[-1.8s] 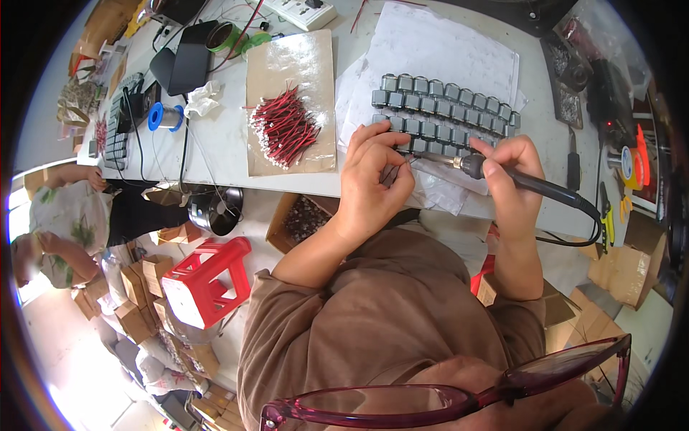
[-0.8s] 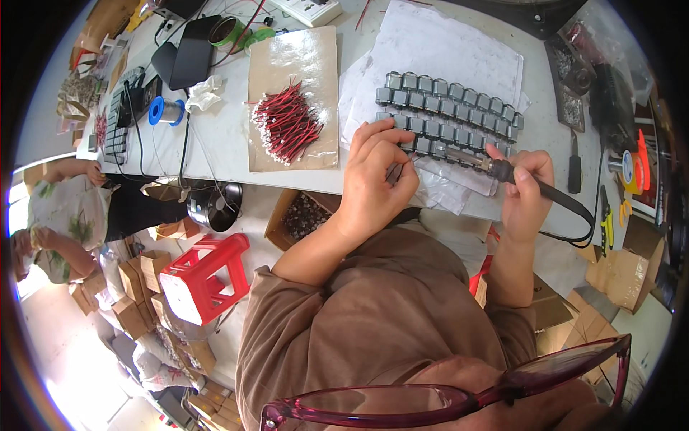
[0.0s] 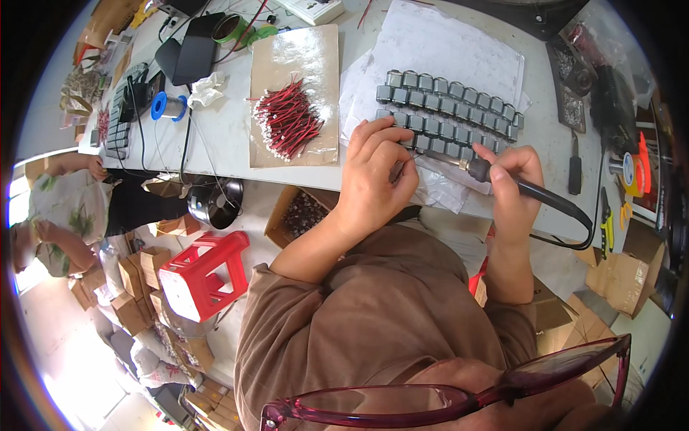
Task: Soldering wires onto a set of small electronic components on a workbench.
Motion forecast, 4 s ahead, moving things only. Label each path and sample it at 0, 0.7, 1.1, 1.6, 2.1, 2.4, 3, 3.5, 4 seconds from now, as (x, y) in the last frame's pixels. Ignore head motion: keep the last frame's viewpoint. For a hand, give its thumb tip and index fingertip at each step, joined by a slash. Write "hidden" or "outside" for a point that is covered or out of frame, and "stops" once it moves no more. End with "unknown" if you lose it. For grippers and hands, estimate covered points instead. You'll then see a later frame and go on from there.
black soldering iron: (500, 176) (507, 170) (508, 172) (507, 172) (508, 172) (508, 169) (520, 161) (513, 180) (514, 191)
red and black wire lead: hidden hidden hidden hidden hidden hidden (303, 74) (406, 156) (413, 165)
right hand: (493, 167)/(502, 166) (504, 162)/(510, 163) (506, 164)/(512, 165) (516, 165)/(517, 167) (515, 165)/(517, 167) (520, 165)/(520, 167) (524, 155)/(525, 159) (512, 169)/(517, 171) (513, 182)/(519, 182)

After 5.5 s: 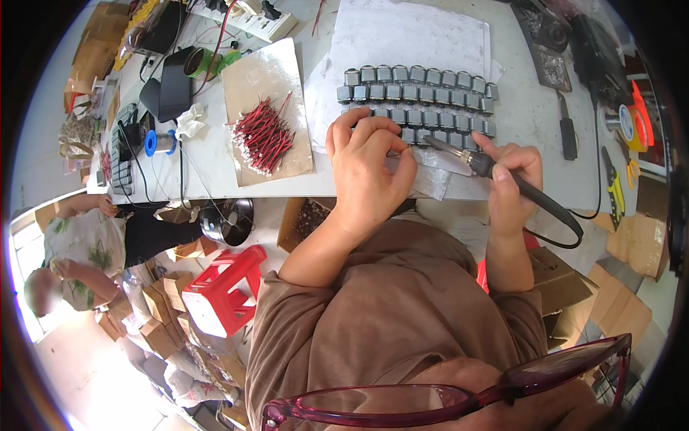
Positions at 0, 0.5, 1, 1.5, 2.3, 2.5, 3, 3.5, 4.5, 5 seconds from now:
black soldering iron: (497, 172) (493, 161) (488, 155) (483, 158) (499, 150) (498, 147) (496, 145) (495, 145) (499, 147) (507, 157)
red and black wire lead: hidden hidden hidden hidden hidden hidden hidden (287, 99) (337, 97) (368, 142)
left hand: (403, 152)/(400, 150) (402, 151)/(401, 149) (391, 150)/(391, 147) (392, 149)/(391, 146) (394, 147)/(392, 145) (396, 146)/(394, 137) (279, 151)/(277, 143) (286, 103)/(283, 99) (326, 100)/(334, 92) (380, 140)/(377, 131)
right hand: (495, 164)/(505, 162) (494, 151)/(497, 155) (484, 143)/(493, 143) (472, 148)/(484, 147) (497, 139)/(501, 141) (504, 138)/(507, 143) (505, 135)/(507, 139) (505, 135)/(509, 141) (503, 137)/(507, 140) (512, 150)/(517, 151)

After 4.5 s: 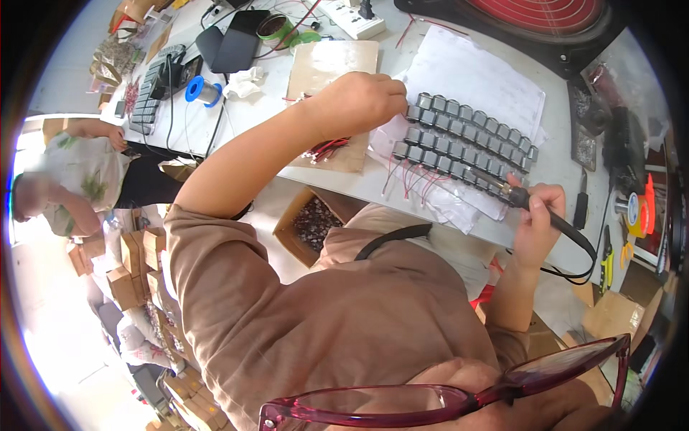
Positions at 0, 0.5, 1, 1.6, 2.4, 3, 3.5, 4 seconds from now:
black soldering iron: (527, 203) (533, 213) (523, 224) (519, 221) (531, 228) stops
red and black wire lead: (402, 112) (425, 163) (440, 183) (440, 186) (451, 192) (450, 193) (451, 193) hidden
left hand: (390, 111)/(400, 106) (436, 165)/(436, 156) (446, 185)/(448, 181) (446, 184)/(449, 179) (453, 186)/(458, 182) (455, 189)/(457, 187) (456, 189)/(458, 185) (461, 186)/(464, 184)
right hand: (533, 196)/(535, 199) (539, 208)/(541, 210) (523, 218)/(530, 220) (519, 215)/(526, 215) (533, 220)/(538, 221) (526, 220)/(534, 223) (528, 224)/(534, 226) (536, 224)/(539, 225)

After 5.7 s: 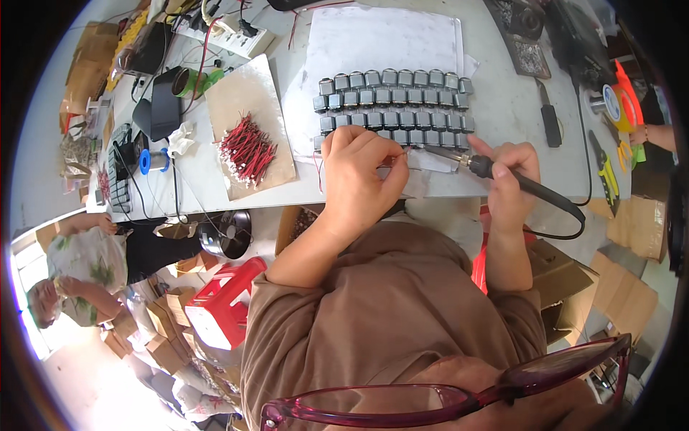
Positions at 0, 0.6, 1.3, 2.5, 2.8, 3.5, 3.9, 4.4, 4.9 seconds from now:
red and black wire lead: (392, 161) (392, 162) (391, 161) (411, 158) (404, 160) (405, 160) (405, 161) (406, 161) hidden
left hand: (398, 158)/(400, 157) (396, 158)/(400, 156) (396, 158)/(398, 155) (407, 165)/(411, 158) (407, 159)/(408, 153) (411, 156)/(411, 153) stops

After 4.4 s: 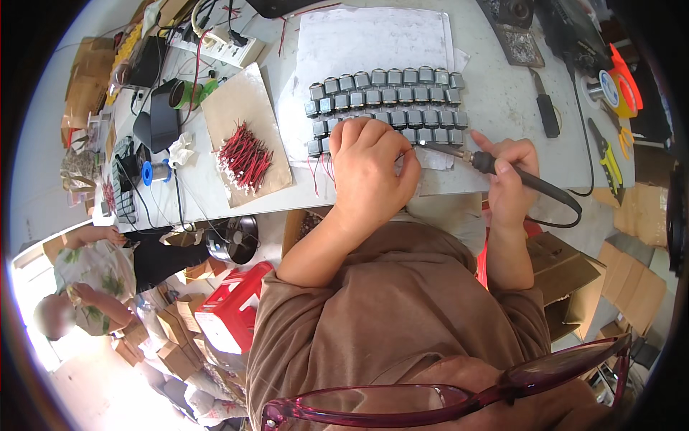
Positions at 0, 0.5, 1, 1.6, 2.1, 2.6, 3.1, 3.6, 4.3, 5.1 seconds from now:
red and black wire lead: hidden hidden hidden hidden (396, 149) (397, 152) (397, 155) (399, 155) (403, 156) (412, 156)
right hand: (499, 160)/(504, 159) (498, 162)/(504, 160) (513, 155)/(516, 157) (515, 154)/(516, 154) (514, 159)/(516, 160) (510, 160)/(513, 159) (496, 165)/(504, 163) (492, 168)/(502, 168) (509, 156)/(507, 148) (503, 162)/(512, 163)

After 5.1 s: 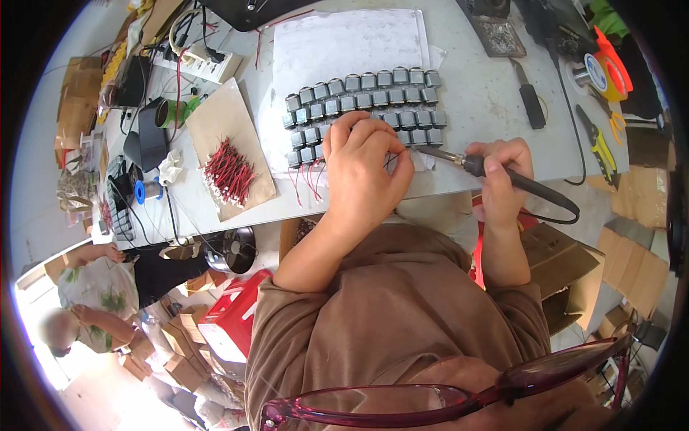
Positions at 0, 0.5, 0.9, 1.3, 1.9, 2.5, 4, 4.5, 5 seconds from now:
black soldering iron: (491, 170) (494, 169) (496, 168) (500, 159) (501, 154) (509, 165) (506, 170) (509, 167) (510, 165)
red and black wire lead: hidden hidden hidden hidden (227, 165) (388, 165) (406, 162) (405, 163) (395, 163)
left hand: (399, 153)/(397, 150) (398, 152)/(396, 150) (400, 151)/(399, 148) (294, 165)/(291, 156) (235, 161)/(234, 158) (393, 162)/(396, 155) (412, 154)/(410, 154) (413, 153)/(411, 152) (403, 156)/(405, 151)
right hand: (487, 158)/(497, 159) (489, 158)/(497, 159) (494, 156)/(501, 159) (509, 150)/(511, 152) (511, 146)/(512, 149) (513, 153)/(514, 158) (505, 155)/(508, 161) (506, 154)/(510, 157) (506, 150)/(512, 153)

